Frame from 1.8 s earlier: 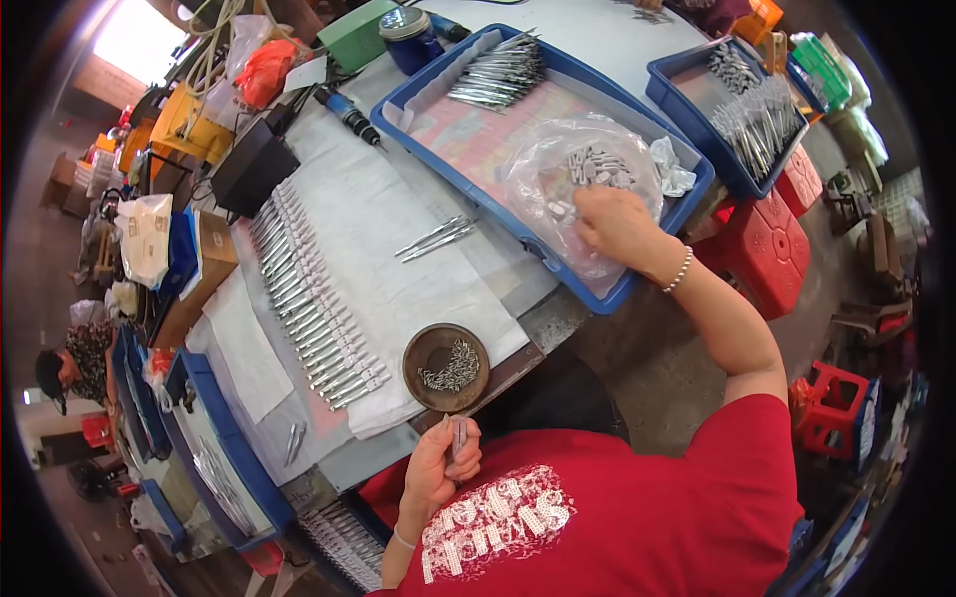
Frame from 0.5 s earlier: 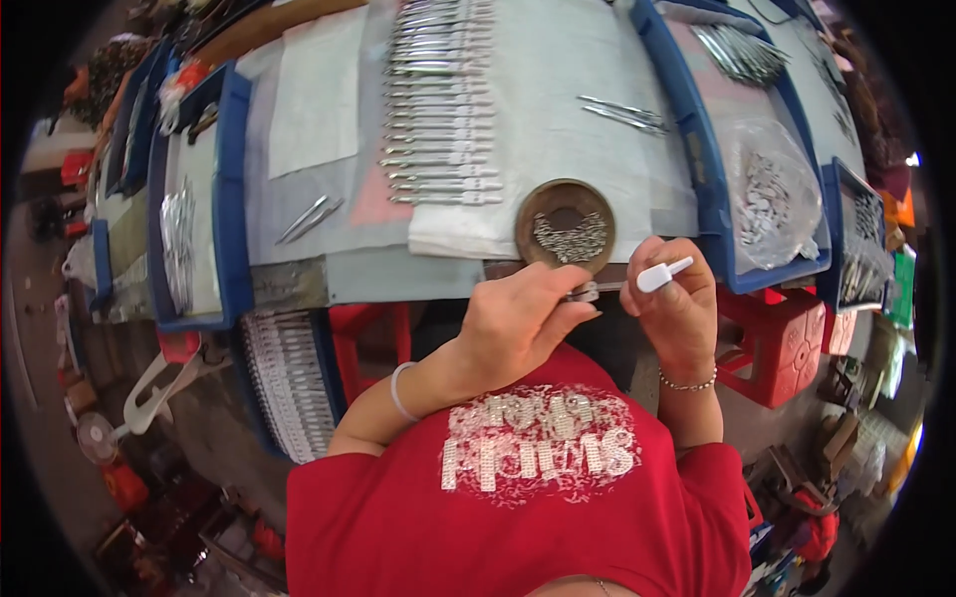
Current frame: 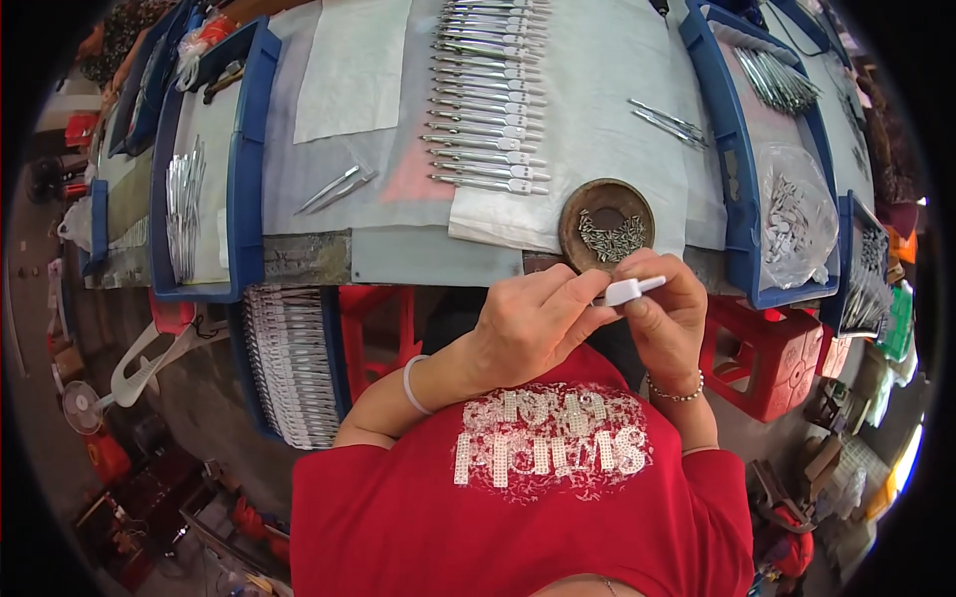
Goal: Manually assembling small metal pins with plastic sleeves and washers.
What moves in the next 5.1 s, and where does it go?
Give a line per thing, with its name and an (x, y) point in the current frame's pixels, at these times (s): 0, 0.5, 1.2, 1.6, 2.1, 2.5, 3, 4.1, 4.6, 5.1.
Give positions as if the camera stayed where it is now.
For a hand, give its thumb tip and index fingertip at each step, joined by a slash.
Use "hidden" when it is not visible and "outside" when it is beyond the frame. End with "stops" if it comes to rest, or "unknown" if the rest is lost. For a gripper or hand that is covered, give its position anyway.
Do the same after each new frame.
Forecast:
pair of metal compass legs: (597, 301) (599, 309) (569, 320) (573, 331) (568, 326) (565, 325) (565, 317) (535, 294) (544, 291) (545, 290)
white plastic sleeve cap: (629, 290) (622, 296) (594, 287) (600, 289) (592, 282) (591, 281) (591, 273) (556, 249) (565, 248) (567, 248)
left hand: (606, 313)/(602, 276) (599, 301)/(613, 329) (577, 273)/(598, 302) (583, 276)/(606, 300) (575, 269)/(597, 295) (575, 269)/(597, 295) (572, 261)/(595, 288) (534, 241)/(565, 262) (544, 240)/(573, 264) (547, 239)/(573, 264)
right hand: (629, 302)/(630, 272) (705, 225)/(662, 200) (631, 183)/(611, 196) (606, 186)/(589, 199) (603, 176)/(584, 187) (601, 177)/(584, 188) (603, 168)/(584, 177) (617, 218)/(622, 214) (627, 230)/(626, 221) (621, 233)/(625, 228)

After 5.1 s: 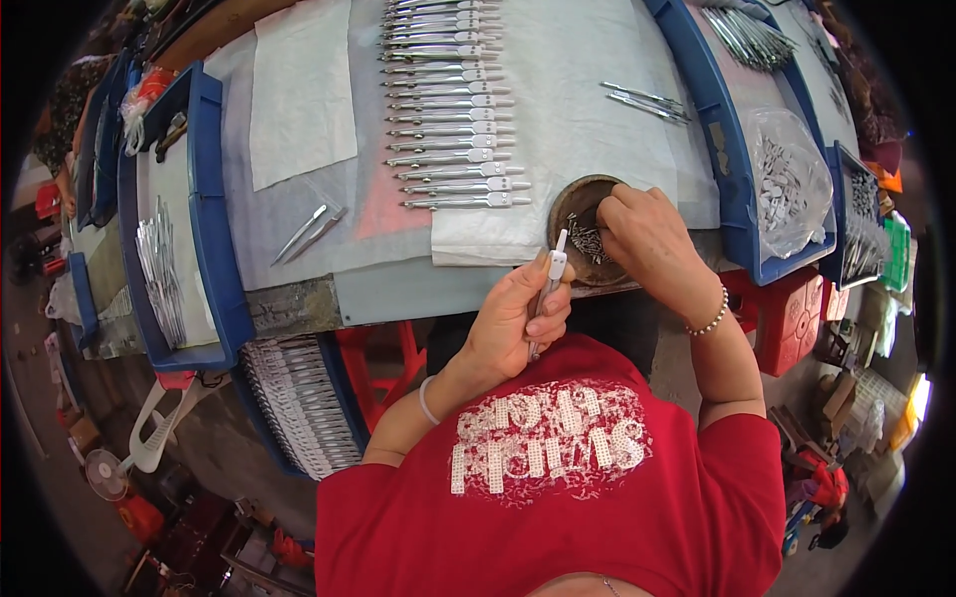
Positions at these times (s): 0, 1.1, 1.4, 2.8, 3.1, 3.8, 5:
pair of metal compass legs: (542, 307) (547, 329) (557, 335) (550, 353) (527, 343) (537, 324) hidden
white plastic sleeve cap: (559, 260) (570, 275) (583, 284) (583, 294) (555, 284) (560, 271) (590, 300)
left hand: (536, 253)/(567, 275) (552, 275)/(568, 292) (566, 286)/(584, 303) (563, 296)/(594, 308) (532, 284)/(572, 299) (539, 268)/(564, 288) (590, 303)/(603, 330)
right hand: (612, 230)/(616, 224) (573, 282)/(564, 251) (578, 291)/(576, 277) (601, 235)/(594, 216) (598, 221)/(590, 212) (584, 279)/(589, 276) (597, 201)/(589, 220)

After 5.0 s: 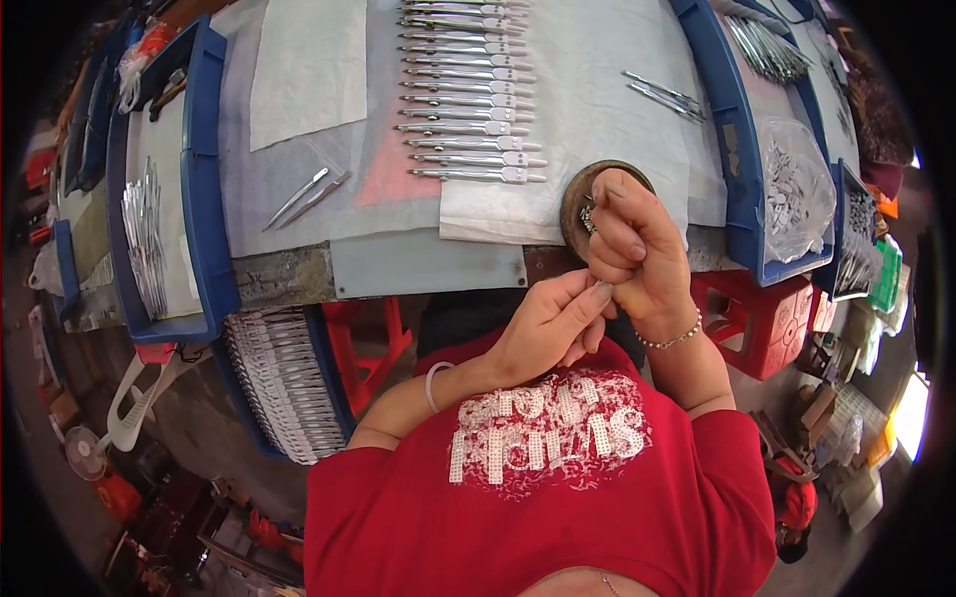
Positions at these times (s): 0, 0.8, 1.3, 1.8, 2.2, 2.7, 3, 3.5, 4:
pair of metal compass legs: hidden (559, 309) (429, 223) (426, 24) (431, 20) (428, 26) hidden hidden hidden
white plastic sleeve cap: (603, 285) (592, 262) (522, 192) hidden hidden hidden hidden hidden hidden
left hand: (601, 288)/(611, 318) (569, 253)/(595, 264) (410, 221)/(392, 139) outside outside (491, 399)/(489, 346) (449, 326)/(439, 308) (307, 230)/(296, 211) (313, 192)/(300, 188)
right hand: (619, 185)/(610, 203) (611, 254)/(594, 228) (582, 202)/(568, 185) (499, 41)/(493, 34) (499, 47)/(496, 36) (551, 131)/(550, 111) (495, 39)/(491, 21) (501, 82)/(493, 55) (530, 288)/(522, 269)

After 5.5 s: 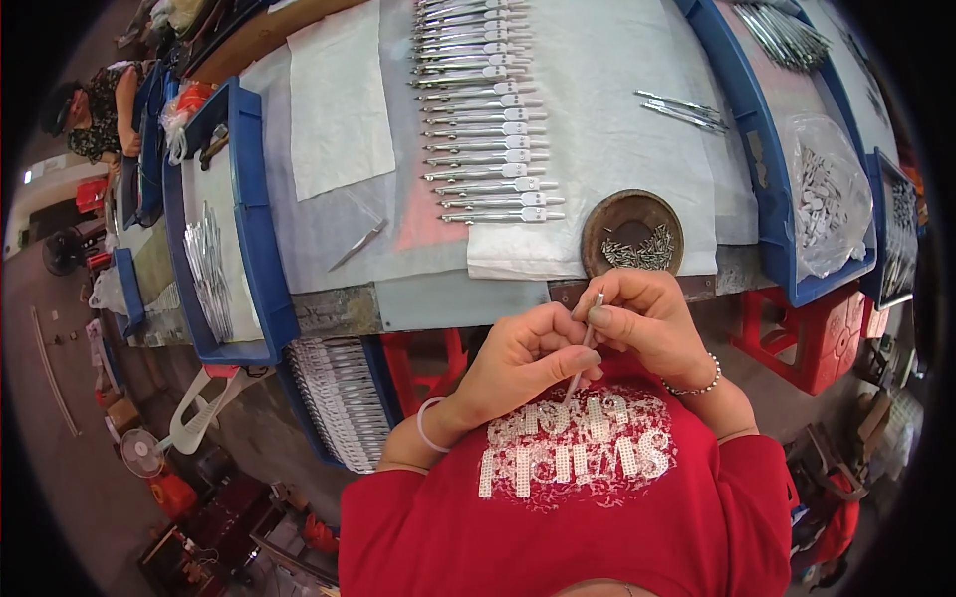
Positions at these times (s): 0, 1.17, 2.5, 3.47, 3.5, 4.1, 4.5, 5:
metal compass leg: (586, 346) (583, 317) (585, 321) (511, 307) (510, 310) (541, 307) (563, 305) (583, 324)
metal compass leg: (684, 112) (684, 112) (684, 112) hidden hidden (668, 227) (585, 322) (596, 318)
left hand: (584, 352)/(583, 348) (589, 324)/(582, 318) (591, 319)/(590, 314) (480, 303)/(504, 297) (479, 305)/(503, 298) (503, 291)/(529, 267) (554, 316)/(562, 301) (576, 336)/(578, 324)
right hand: (593, 313)/(584, 315) (585, 277)/(573, 285) (592, 276)/(579, 286) (670, 115)/(666, 111) (668, 113)/(664, 110) (676, 230)/(671, 212) (586, 315)/(582, 302) (585, 332)/(593, 319)

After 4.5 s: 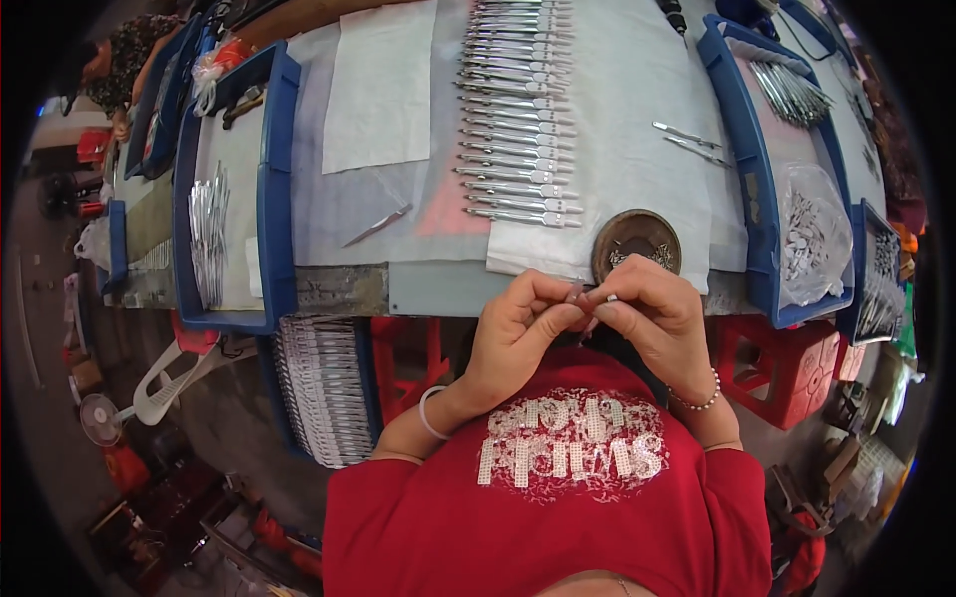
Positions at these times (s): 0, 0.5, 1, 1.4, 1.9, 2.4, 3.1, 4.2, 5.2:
metal compass leg: (578, 298) (594, 318) (576, 362) (588, 347) (598, 366) (615, 348) (612, 332) (638, 346) (605, 365)
metal compass leg: (597, 315) (607, 313) (583, 358) (596, 345) (607, 364) (619, 348) (611, 335) (640, 347) (608, 366)
white plastic sleeve cap: hidden hidden hidden hidden hidden hidden (787, 236) (674, 338) (631, 349)
left hand: (570, 307)/(577, 295) (587, 328)/(588, 318) (596, 334)/(593, 330) (609, 305)/(602, 308) (628, 327)/(616, 327) (631, 287)/(641, 315) (614, 301)/(627, 331) (644, 356)/(644, 325) (618, 333)/(633, 359)
right hand: (601, 307)/(598, 295) (598, 322)/(607, 311) (602, 311)/(609, 321) (605, 271)/(619, 291) (626, 286)/(639, 309) (654, 291)/(657, 312) (792, 241)/(797, 230) (681, 350)/(683, 323) (668, 257)/(653, 277)

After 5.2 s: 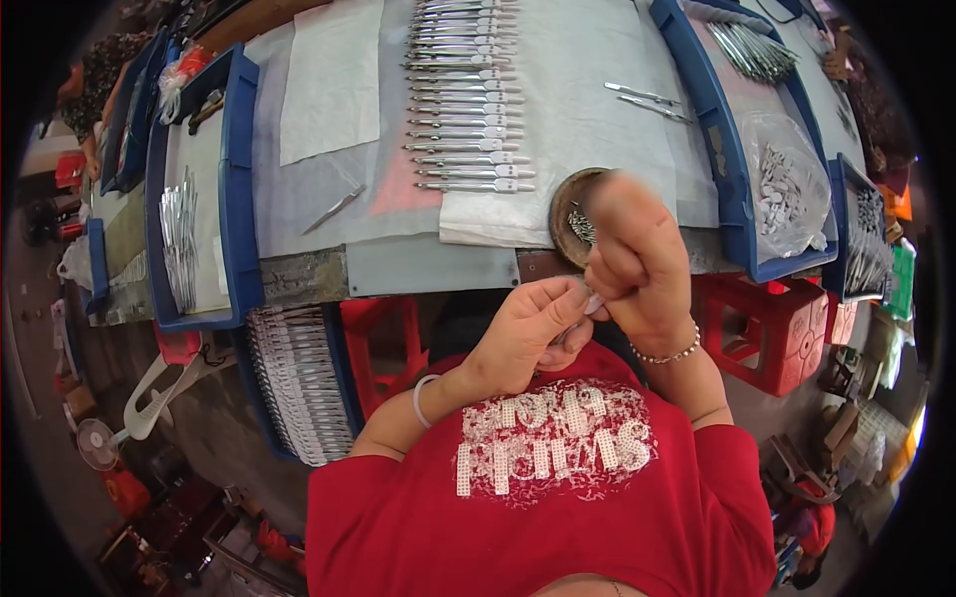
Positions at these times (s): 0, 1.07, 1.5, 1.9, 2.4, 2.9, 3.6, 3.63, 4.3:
metal compass leg: (569, 325) (534, 308) (527, 308) (531, 300) hidden hidden (527, 307) stops
metal compass leg: (574, 327) (539, 309) (532, 309) (536, 301) hidden hidden (532, 308) stops
white plastic sleeve cap: (593, 303) (555, 254) (548, 255) (551, 250) (566, 250) (575, 249) (547, 248) stops
left hand: (580, 290)/(600, 318) (534, 252)/(562, 272) (524, 251)/(553, 270) (528, 247)/(553, 271) (552, 257)/(571, 269) (560, 264)/(593, 255) (528, 256)/(558, 271) stops
right hand: (619, 198)/(605, 220) (607, 192)/(603, 183) (590, 201)/(591, 195) (568, 260)/(574, 251) (566, 264)/(555, 229) (570, 256)/(568, 249) (626, 214)/(618, 204) (625, 216)/(618, 205) (607, 218)/(611, 214)

